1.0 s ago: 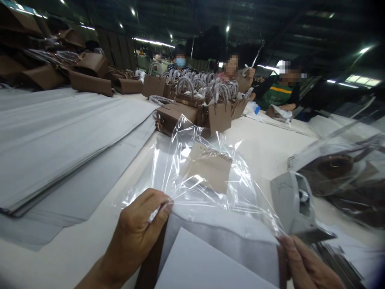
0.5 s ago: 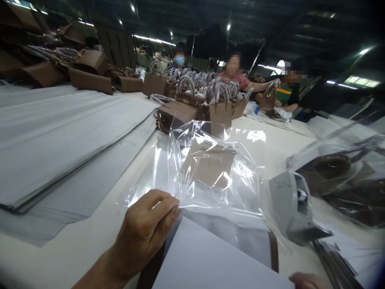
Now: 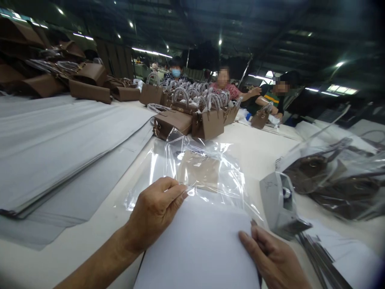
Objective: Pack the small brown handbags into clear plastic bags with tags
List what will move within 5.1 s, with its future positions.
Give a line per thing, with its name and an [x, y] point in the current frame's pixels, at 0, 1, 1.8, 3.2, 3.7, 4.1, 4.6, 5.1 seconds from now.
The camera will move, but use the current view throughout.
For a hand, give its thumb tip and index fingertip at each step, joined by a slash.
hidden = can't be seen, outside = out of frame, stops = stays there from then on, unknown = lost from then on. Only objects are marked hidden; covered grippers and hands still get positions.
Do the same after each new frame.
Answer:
brown handbag wrapped in white foam: [202, 249] [204, 246] [202, 244] [205, 265] [206, 252] [205, 255] [211, 251] [202, 256]
white paper sheet: [199, 249] [205, 253] [206, 248] hidden outside stops
left hand: [184, 196]/[189, 191] [183, 203]/[180, 209] [177, 204]/[177, 205] [220, 193]/[222, 193] [221, 194]/[221, 196] [221, 193]/[220, 196] [248, 194]/[247, 185] [241, 182]/[236, 175]
right hand: [242, 234]/[255, 256] [257, 193]/[257, 192] [262, 226]/[260, 205] unknown

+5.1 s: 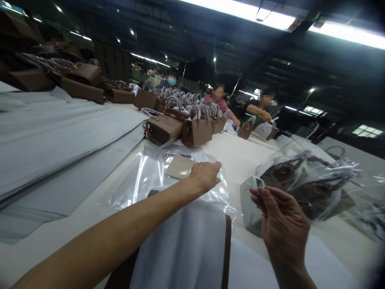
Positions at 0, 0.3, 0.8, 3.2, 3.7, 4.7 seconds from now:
brown handbag wrapped in white foam: [179, 245] [180, 248] [178, 253] [178, 239] [148, 207] [148, 207]
white paper sheet: [248, 269] [248, 269] [248, 269] [191, 231] [186, 217] [186, 217]
clear plastic bag: [180, 173] [180, 173] [180, 173] [180, 173] [184, 174] [189, 171]
tan printed card: [182, 167] [182, 167] [182, 167] [182, 167] [182, 167] [190, 166]
strip of clear tape: [257, 183] [250, 190] [213, 208] hidden hidden hidden
left hand: [219, 181]/[215, 175] [210, 207]/[205, 205] [207, 235]/[208, 224] [164, 212]/[169, 188] [174, 174]/[175, 174] [180, 175]/[176, 177]
right hand: [266, 192]/[269, 190] [260, 199]/[261, 195] [221, 218]/[216, 210] unknown

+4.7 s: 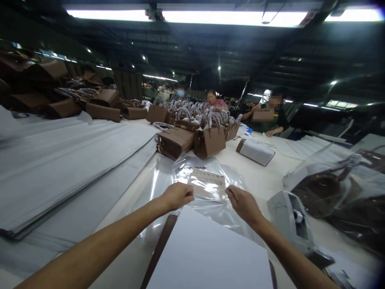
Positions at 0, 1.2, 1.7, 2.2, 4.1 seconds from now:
clear plastic bag: [206, 189] [209, 190] [208, 191] [219, 198] [252, 174]
tan printed card: [207, 184] [209, 183] [205, 183] [216, 188] [239, 155]
left hand: [197, 196]/[192, 197] [192, 173]/[198, 168] [184, 172]/[191, 166] [183, 185]/[187, 181] [179, 174]/[193, 169]
right hand: [226, 192]/[226, 197] [219, 204]/[211, 201] [243, 201]/[226, 198] [251, 233]/[243, 218] [325, 247]/[315, 224]

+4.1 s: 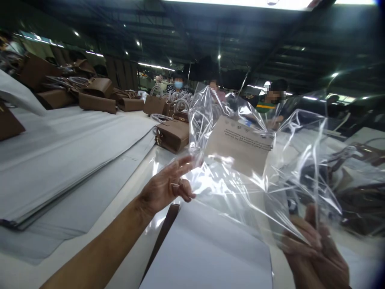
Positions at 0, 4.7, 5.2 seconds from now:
brown handbag wrapped in white foam: [165, 237] [277, 212] [231, 213]
white paper sheet: [208, 253] [317, 202] [223, 255]
clear plastic bag: [253, 165] [269, 193] [242, 186]
left hand: [180, 165]/[194, 160] [181, 162]/[185, 165] [189, 120]/[187, 129]

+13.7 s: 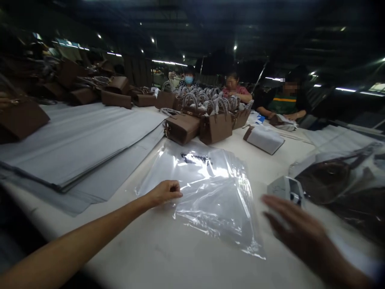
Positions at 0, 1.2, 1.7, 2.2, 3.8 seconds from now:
left hand: [184, 195]/[178, 196] [199, 216]/[209, 215] [201, 232]/[213, 227] [194, 199]/[200, 196] [195, 189]/[196, 190]
right hand: [250, 213]/[244, 199] [204, 211]/[201, 196] [202, 180]/[215, 169] [276, 241]/[277, 239] [249, 273]/[244, 265]

